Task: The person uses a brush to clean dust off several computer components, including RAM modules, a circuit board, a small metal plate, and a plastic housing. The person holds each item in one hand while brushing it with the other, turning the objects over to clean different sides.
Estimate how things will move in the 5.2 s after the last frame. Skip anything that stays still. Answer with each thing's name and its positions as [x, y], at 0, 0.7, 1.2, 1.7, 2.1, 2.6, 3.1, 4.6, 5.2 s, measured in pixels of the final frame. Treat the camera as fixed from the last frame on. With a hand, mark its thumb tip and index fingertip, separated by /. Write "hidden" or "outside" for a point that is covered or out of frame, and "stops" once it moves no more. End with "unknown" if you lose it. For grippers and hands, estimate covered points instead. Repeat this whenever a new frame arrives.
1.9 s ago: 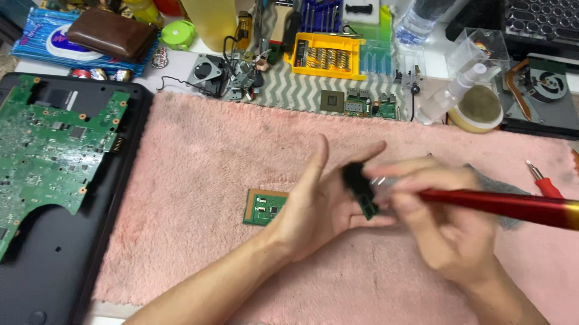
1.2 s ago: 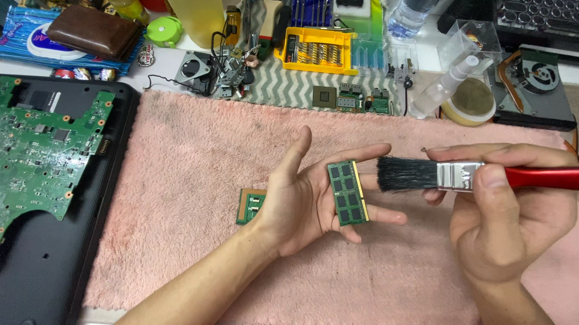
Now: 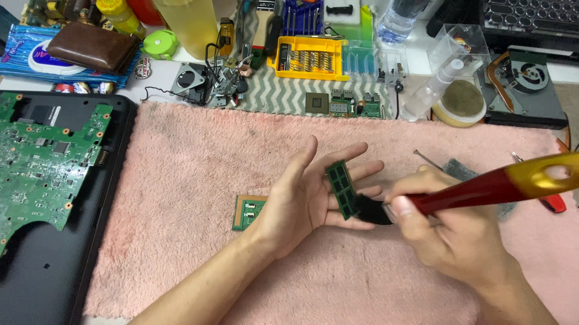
green RAM module: [343, 190] [338, 183] [328, 169] [339, 180] [332, 172] [334, 170] [331, 169] [316, 158] [314, 157]
red and gold paintbrush: [457, 196] [442, 211] [456, 197] [453, 204] [459, 199] [456, 214] [458, 201] [449, 217] [503, 211]
left hand: [313, 141]/[368, 145] [331, 158]/[356, 142] [320, 151]/[344, 132] [303, 146]/[358, 140] [296, 149]/[345, 128] [302, 149]/[343, 130] [293, 147]/[344, 127] [291, 144]/[324, 120] [286, 144]/[329, 125]
right hand: [399, 201]/[392, 200] [375, 205]/[367, 193] [389, 192]/[378, 182] [381, 183]/[382, 174] [395, 179]/[391, 173] [382, 182]/[378, 162] [387, 187]/[382, 172] [375, 201]/[363, 194] [442, 182]/[434, 174]

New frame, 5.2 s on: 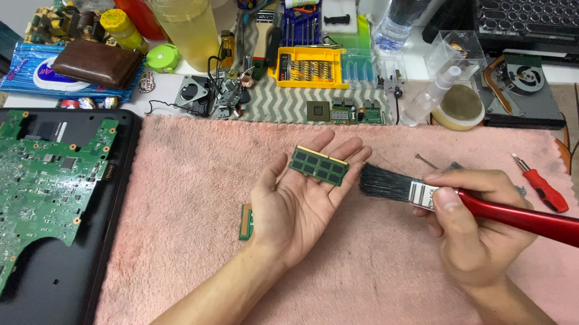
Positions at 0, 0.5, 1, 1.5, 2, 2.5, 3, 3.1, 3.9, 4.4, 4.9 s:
green RAM module: [318, 165] [320, 165] [347, 162] [343, 165] [350, 166] [353, 169] [330, 155] [331, 148] [319, 147] [311, 146] [342, 87]
red and gold paintbrush: [507, 213] [521, 216] [524, 220] [478, 229] [473, 229] [465, 230] [507, 205] [511, 204] [507, 196] [511, 189] [479, 190]
left hand: [291, 153]/[332, 134] [296, 147]/[332, 133] [346, 175]/[341, 144] [338, 171]/[349, 156] [333, 164]/[355, 151] [322, 164]/[355, 153] [287, 143]/[319, 128] [290, 141]/[321, 129] [307, 148]/[307, 121] [304, 147]/[301, 128] [337, 87]/[342, 70]
right hand: [446, 187]/[437, 178] [467, 191]/[459, 179] [477, 191]/[473, 180] [414, 195]/[407, 182] [402, 195]/[394, 184] [392, 197]/[385, 180] [450, 178]/[439, 172] [457, 176]/[445, 171] [448, 171]/[437, 165] [447, 165]/[434, 160] [418, 175]/[405, 170]

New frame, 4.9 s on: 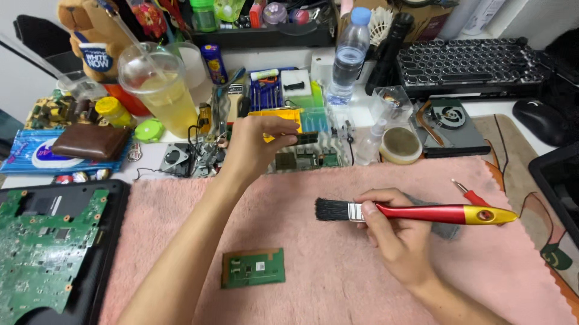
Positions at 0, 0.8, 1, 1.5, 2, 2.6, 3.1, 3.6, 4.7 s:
red and gold paintbrush: [416, 213] [421, 206] [419, 205] [419, 204] [406, 207] [419, 209] [409, 205] [378, 223] [335, 209]
small green circuit board with orange border: [253, 268] [253, 268] [253, 268] [253, 268] [256, 263] [307, 252] [316, 241] [316, 242] [310, 245]
left hand: [297, 139]/[300, 126] [298, 137]/[303, 131] [295, 135]/[300, 129] [259, 163]/[266, 152] [242, 290]/[236, 245] [292, 282]/[280, 244] [288, 259]/[290, 198] [287, 260]/[288, 191] [283, 266]/[282, 199]
right hand: [368, 206]/[359, 203] [372, 199]/[365, 194] [370, 200]/[363, 196] [370, 198]/[364, 195] [363, 199]/[358, 198] [379, 199]/[371, 197] [367, 204]/[357, 203] [332, 223]/[325, 218] [302, 234]/[306, 239]

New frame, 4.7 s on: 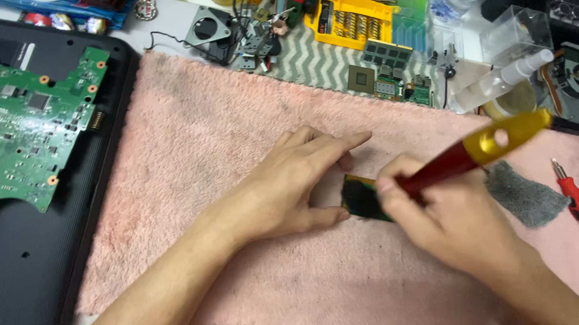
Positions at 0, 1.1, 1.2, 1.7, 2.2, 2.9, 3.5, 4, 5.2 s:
red and gold paintbrush: [443, 166] [466, 189] [443, 195] [468, 187] [456, 180] [511, 194] [472, 208] [448, 178] [498, 186]
small green circuit board with orange border: [375, 200] [382, 201] [384, 201] [388, 198] [391, 197] [393, 198] [391, 200] [392, 202] [392, 207]
left hand: [342, 219]/[368, 134] [347, 214]/[375, 137] [348, 215]/[377, 139] [354, 215]/[378, 142] [356, 215]/[379, 146] [357, 218]/[380, 146] [355, 222]/[383, 151] [353, 223]/[382, 138] [354, 226]/[382, 140]
right hand: [383, 187]/[379, 193] [382, 187]/[370, 183] [381, 211]/[369, 212] [407, 178]/[389, 173] [418, 188]/[411, 204] [430, 190]/[424, 213] [412, 205]/[397, 209] [409, 181]/[397, 185] [444, 187]/[419, 186]

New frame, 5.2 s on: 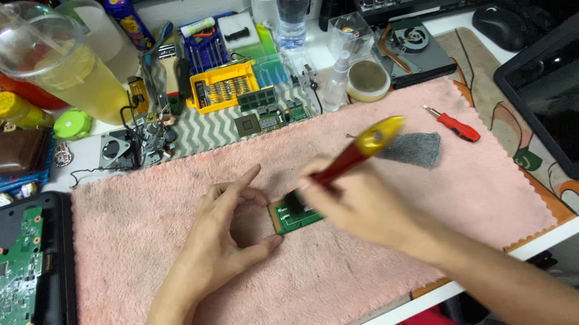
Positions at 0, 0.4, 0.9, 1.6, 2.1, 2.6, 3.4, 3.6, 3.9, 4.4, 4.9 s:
red and gold paintbrush: [340, 165] [347, 162] [343, 182] [292, 185] [290, 186] [288, 184] [284, 177] [284, 185] [279, 188] [290, 179] [322, 175]
left hand: [277, 241]/[260, 169] [278, 241]/[263, 170] [276, 242]/[264, 171] [276, 241]/[262, 172] [275, 239]/[261, 171] [276, 242]/[264, 176] [276, 241]/[266, 177] [276, 243]/[267, 205] [273, 244]/[263, 193] [273, 246]/[268, 207] [273, 245]/[267, 211]
right hand: [302, 185]/[294, 190] [323, 181]/[332, 207] [311, 196]/[297, 188] [275, 210]/[273, 210] [283, 208]/[279, 203] [275, 213]/[275, 209] [279, 208]/[283, 212] [271, 214]/[268, 214] [274, 219]/[293, 220] [282, 214]/[299, 216] [310, 205]/[326, 208]

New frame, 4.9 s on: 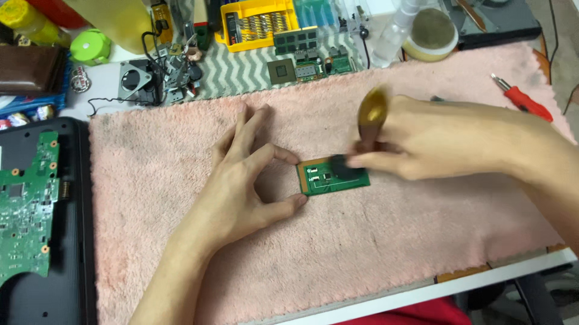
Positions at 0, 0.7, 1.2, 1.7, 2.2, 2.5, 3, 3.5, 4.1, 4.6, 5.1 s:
red and gold paintbrush: [367, 135] [360, 149] [390, 137] [444, 75] [457, 103] [437, 116] [421, 116] [429, 109] [444, 116] [451, 111] [434, 137]
right hand: [349, 167]/[364, 173] [325, 183]/[338, 189] [348, 171]/[349, 173] [376, 95]/[356, 93] [394, 117]/[399, 112] [368, 147]/[367, 149] [360, 159]/[361, 166] [353, 157]/[354, 158] [369, 164]/[386, 170] [371, 149]/[381, 156] [350, 164]/[363, 169]

